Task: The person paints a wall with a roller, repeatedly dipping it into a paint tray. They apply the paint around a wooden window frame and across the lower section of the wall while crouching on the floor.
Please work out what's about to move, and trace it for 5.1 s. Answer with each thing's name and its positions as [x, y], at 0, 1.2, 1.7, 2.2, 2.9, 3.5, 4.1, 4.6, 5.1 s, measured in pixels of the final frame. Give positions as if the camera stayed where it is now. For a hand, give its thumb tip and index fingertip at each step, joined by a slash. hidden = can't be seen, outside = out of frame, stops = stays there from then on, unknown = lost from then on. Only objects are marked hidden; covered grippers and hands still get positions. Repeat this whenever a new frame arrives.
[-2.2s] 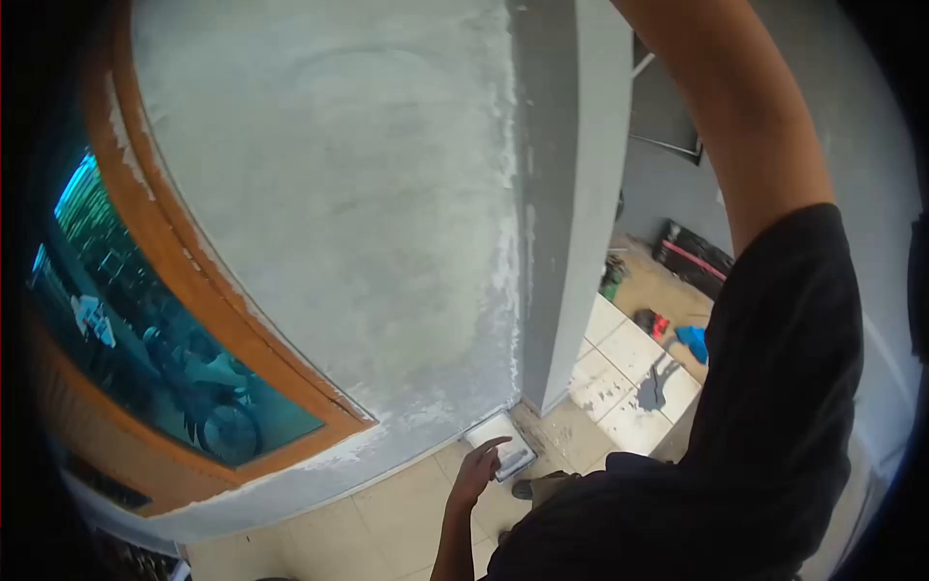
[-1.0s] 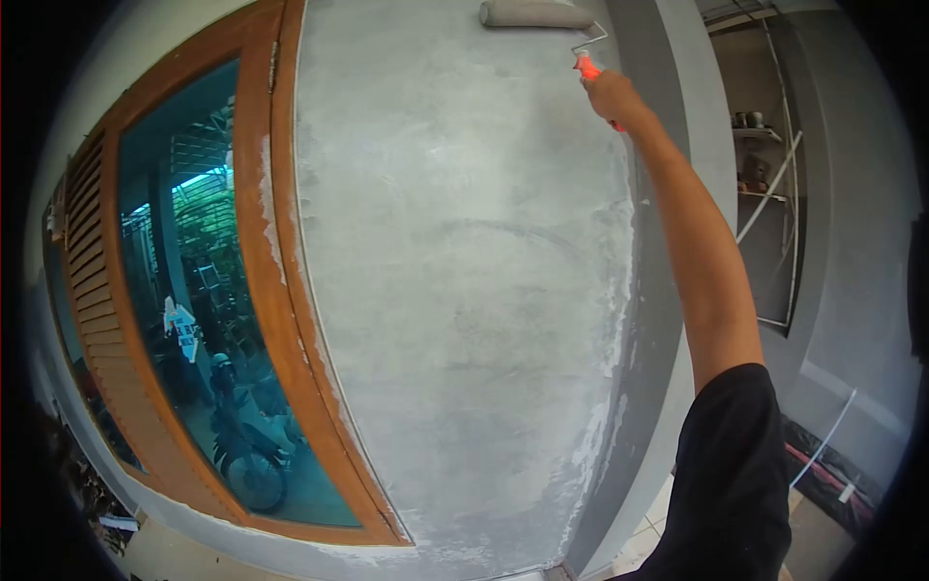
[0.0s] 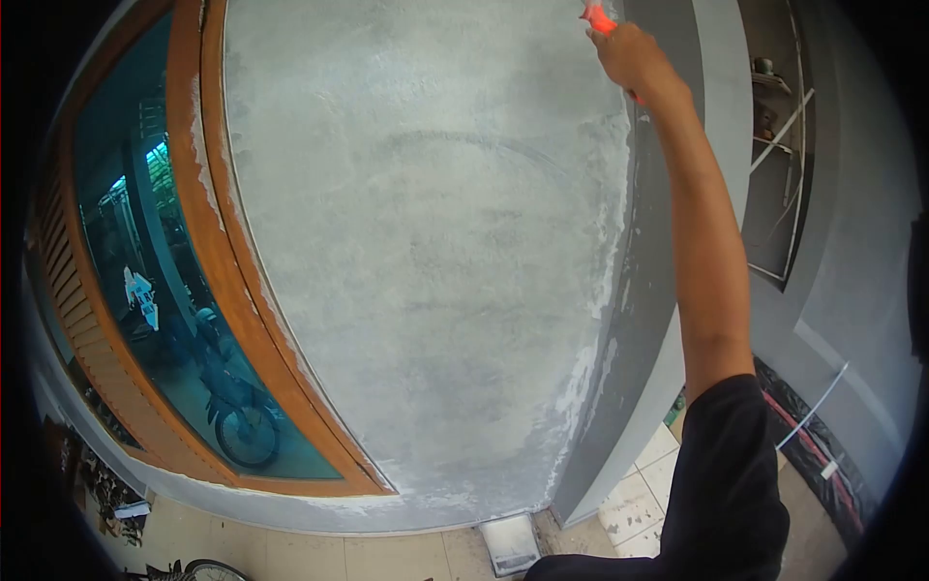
paint roller with orange handle: [594, 10] [548, 432] [584, 385] [581, 384] [582, 377] [536, 421] [554, 425] [550, 427] [542, 435]
left hand: outside/[428, 580] [462, 571]/[465, 565] [469, 580]/[471, 574] [477, 580]/[484, 580] outside/[449, 572] outside outside/[458, 569] [477, 570]/[476, 555] outside/[468, 574]
right hand: [589, 28]/[614, 56] [547, 458]/[542, 476] [584, 400]/[562, 422] [578, 399]/[556, 424] [577, 384]/[551, 403] [534, 426]/[510, 448] [543, 433]/[523, 452] [542, 438]/[521, 456] [540, 444]/[518, 463]

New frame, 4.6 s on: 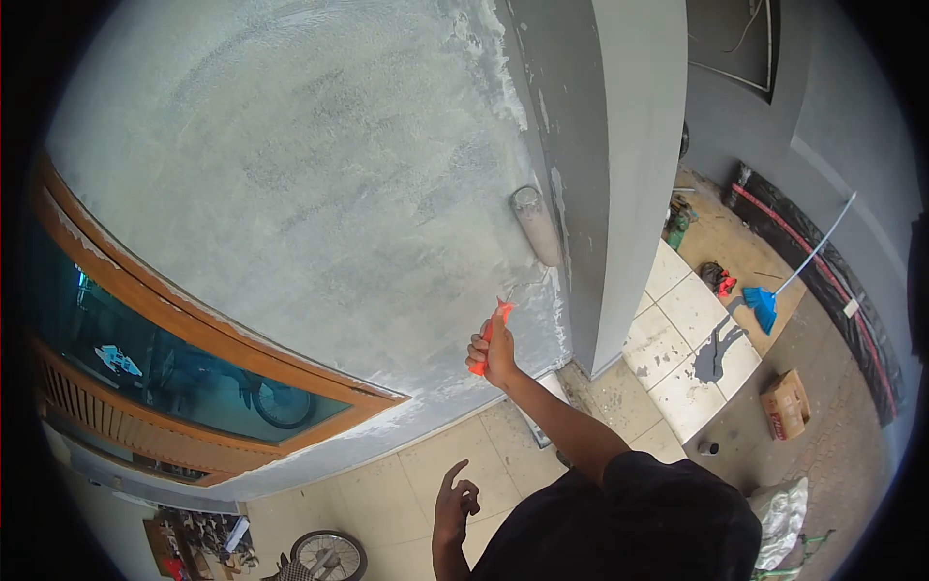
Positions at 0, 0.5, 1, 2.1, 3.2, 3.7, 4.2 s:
paint roller with orange handle: [507, 296] [498, 309] [468, 332] [501, 342] [493, 326] [498, 334] [513, 333]
left hand: [466, 484]/[466, 464] [468, 499]/[467, 484] [412, 519]/[416, 504] [426, 479]/[428, 469] [363, 497]/[366, 487] [346, 487]/[353, 477] [354, 492]/[358, 480]
right hand: [500, 312]/[483, 339] [498, 320]/[480, 349] [466, 344]/[453, 371] [497, 353]/[487, 380] [490, 330]/[473, 356] [497, 332]/[483, 357] [509, 338]/[495, 364]

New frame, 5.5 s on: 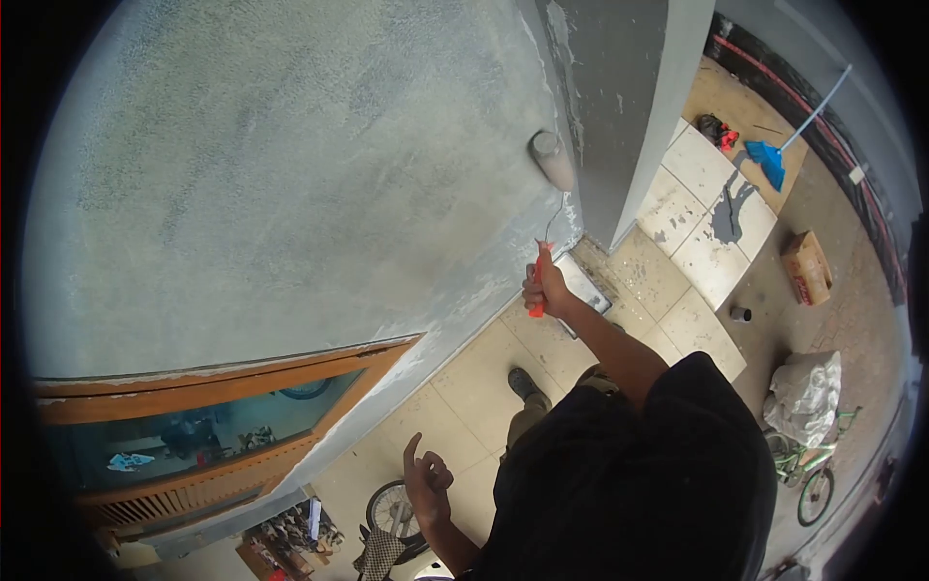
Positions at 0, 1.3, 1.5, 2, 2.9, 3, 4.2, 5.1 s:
paint roller with orange handle: [547, 232] [505, 286] [529, 252] [501, 305] [485, 295] [493, 275] [430, 360] [422, 362]
left hand: [423, 457]/[423, 438] [374, 449]/[379, 434] [398, 470]/[393, 447] [460, 506]/[444, 485] [374, 507]/[377, 494] [373, 510]/[375, 498] [378, 535]/[382, 523] [354, 523]/[359, 510]
right hand: [544, 243]/[536, 279] [501, 296]/[495, 328] [526, 256]/[513, 286] [503, 312]/[503, 343] [486, 300]/[473, 324] [492, 274]/[480, 299] [437, 361]/[434, 389] [429, 361]/[426, 389]

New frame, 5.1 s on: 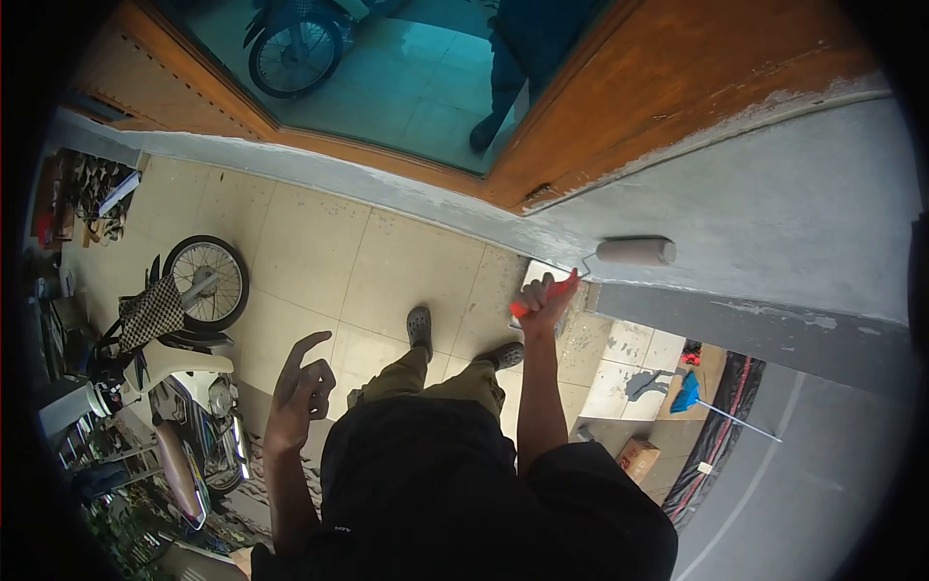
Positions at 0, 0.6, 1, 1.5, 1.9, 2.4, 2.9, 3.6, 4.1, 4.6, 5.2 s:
paint roller with orange handle: [584, 273] [510, 267] [584, 268] [593, 281] [555, 277] [680, 301] [535, 282] [605, 280] [682, 303] [645, 301] [721, 316]
left hand: [318, 368]/[327, 340] [346, 402]/[346, 373] [326, 400]/[329, 373] [306, 374]/[314, 343] [330, 373]/[335, 336] [404, 421]/[401, 378] [381, 425]/[378, 379] [291, 360]/[301, 322] [349, 372]/[354, 320] [561, 443]/[533, 383] [574, 479]/[553, 434]
right hand: [583, 278]/[551, 291] [506, 272]/[479, 304] [579, 266]/[550, 284] [592, 284]/[561, 301] [549, 281]/[516, 312] [679, 299]/[660, 311] [533, 291]/[510, 334] [599, 279]/[566, 305] [680, 295]/[656, 307] [613, 304]/[606, 331] [702, 304]/[696, 320]

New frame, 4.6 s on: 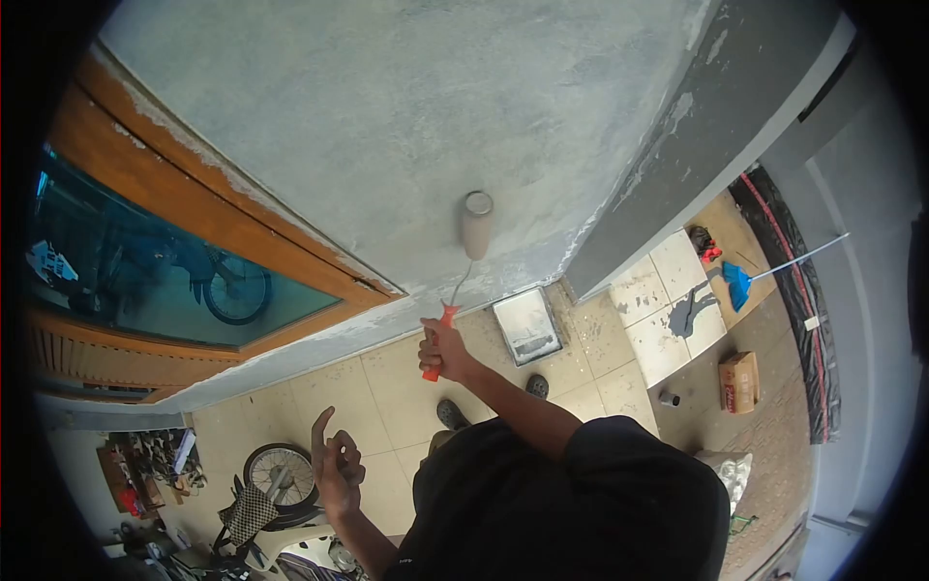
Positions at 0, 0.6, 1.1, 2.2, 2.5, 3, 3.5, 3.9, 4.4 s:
paint roller with orange handle: [454, 295] [562, 231] [491, 275] [509, 224] [366, 313] [493, 226] [432, 266] [393, 285] [356, 292]
left hand: [332, 438]/[329, 411] [385, 466]/[373, 439] [358, 447]/[352, 420] [245, 446]/[246, 428] [240, 422]/[248, 405] [250, 434]/[255, 415] [262, 441]/[265, 419] [277, 457]/[278, 435] [256, 470]/[258, 451]
right hand: [424, 320]/[437, 341] [525, 243]/[537, 260] [457, 306]/[471, 321] [472, 232]/[488, 248] [338, 348]/[356, 361] [454, 239]/[467, 253] [391, 291]/[405, 306] [355, 316]/[370, 330] [326, 313]/[336, 326]

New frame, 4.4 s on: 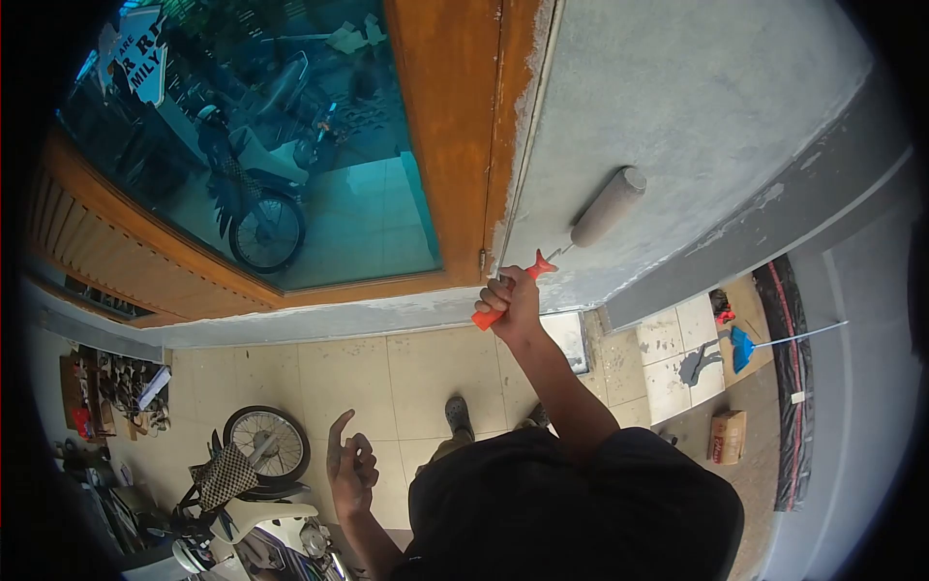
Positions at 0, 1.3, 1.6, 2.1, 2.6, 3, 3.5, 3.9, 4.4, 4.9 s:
paint roller with orange handle: [550, 257] [480, 283] [596, 263] [619, 264] [700, 241] [632, 263] [720, 218] [563, 271] [659, 248] [618, 271]
left hand: [351, 439]/[349, 415] [321, 423]/[321, 398] [388, 431]/[379, 402] [537, 442]/[507, 414] [545, 459]/[515, 433] [532, 416]/[508, 387] [405, 400]/[400, 372] [358, 372]/[359, 349] [345, 417]/[343, 397] [469, 406]/[447, 381]
right hand: [503, 269]/[512, 286] [431, 310]/[446, 323] [552, 284]/[565, 299] [580, 294]/[594, 307] [666, 246]/[675, 261] [595, 296]/[609, 308] [685, 214]/[694, 227] [518, 291]/[534, 309] [626, 244]/[634, 257] [585, 279]/[594, 291]

